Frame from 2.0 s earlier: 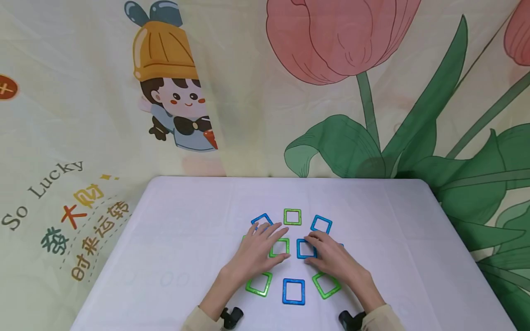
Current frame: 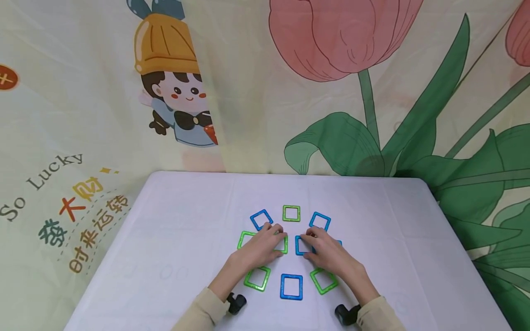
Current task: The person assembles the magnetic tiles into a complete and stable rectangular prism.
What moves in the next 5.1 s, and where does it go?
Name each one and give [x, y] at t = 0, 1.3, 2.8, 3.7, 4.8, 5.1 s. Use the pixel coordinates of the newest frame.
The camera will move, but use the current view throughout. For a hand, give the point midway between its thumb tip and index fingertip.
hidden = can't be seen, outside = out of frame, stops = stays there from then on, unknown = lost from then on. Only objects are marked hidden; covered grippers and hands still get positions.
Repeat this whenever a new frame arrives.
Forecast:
left hand: [272, 242] [271, 242] [272, 241] [271, 241] [248, 241] [244, 242]

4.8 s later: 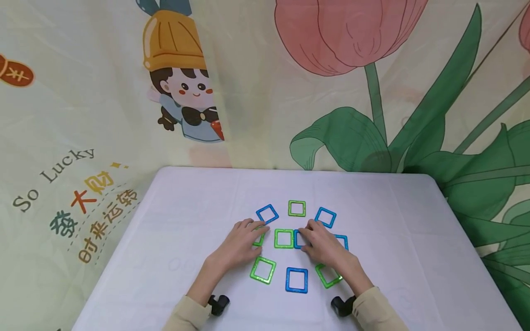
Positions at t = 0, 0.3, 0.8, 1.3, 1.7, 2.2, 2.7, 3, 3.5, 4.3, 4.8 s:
green square magnetic tile: [256, 238] [256, 238] [257, 237] [256, 237] [258, 237] [260, 236] [263, 235] [266, 235] [270, 235] [274, 234] [276, 233]
left hand: [253, 236] [250, 237] [250, 235] [251, 232] [251, 232] [253, 233] [257, 233] [260, 233] [264, 233] stops

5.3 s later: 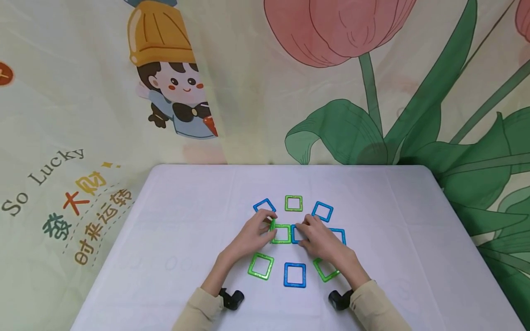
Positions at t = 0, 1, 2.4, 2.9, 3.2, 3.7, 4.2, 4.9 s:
right hand: [283, 232] [283, 232] [283, 235] [281, 245] [279, 252] [279, 260] [279, 262] [276, 257]

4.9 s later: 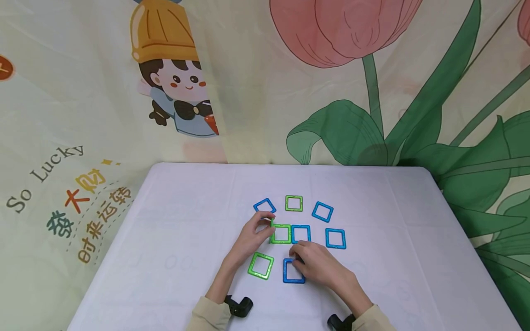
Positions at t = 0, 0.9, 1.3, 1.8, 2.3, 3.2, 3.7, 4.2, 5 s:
blue square magnetic tile: [294, 270] [293, 263] [292, 260] [289, 255] [286, 250] [282, 244] stops
right hand: [276, 257] [275, 252] [273, 249] [271, 246] [269, 243] [265, 239] [264, 238] [264, 238] [274, 237]

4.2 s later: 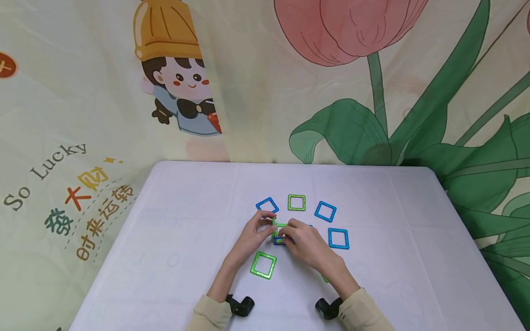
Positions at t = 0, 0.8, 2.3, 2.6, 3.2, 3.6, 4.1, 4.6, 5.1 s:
green square magnetic tile: [325, 278] [325, 278] [325, 278] [329, 269] [327, 268] [323, 264] [321, 260] [317, 255] [313, 250]
right hand: [267, 237] [277, 236] [304, 250] [305, 252] [307, 254] [305, 251] [303, 247] [299, 243] [295, 240]

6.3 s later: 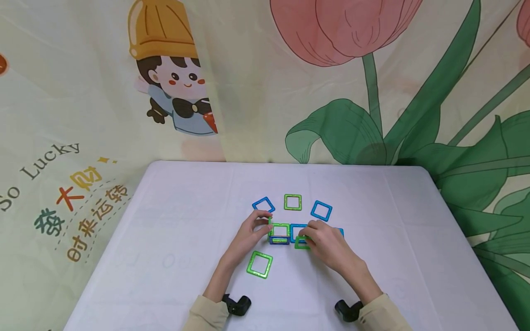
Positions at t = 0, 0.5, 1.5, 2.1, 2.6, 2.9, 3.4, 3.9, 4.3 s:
right hand: [288, 237] [285, 236] [282, 236] [289, 236] [298, 236] [301, 237] [308, 236] stops

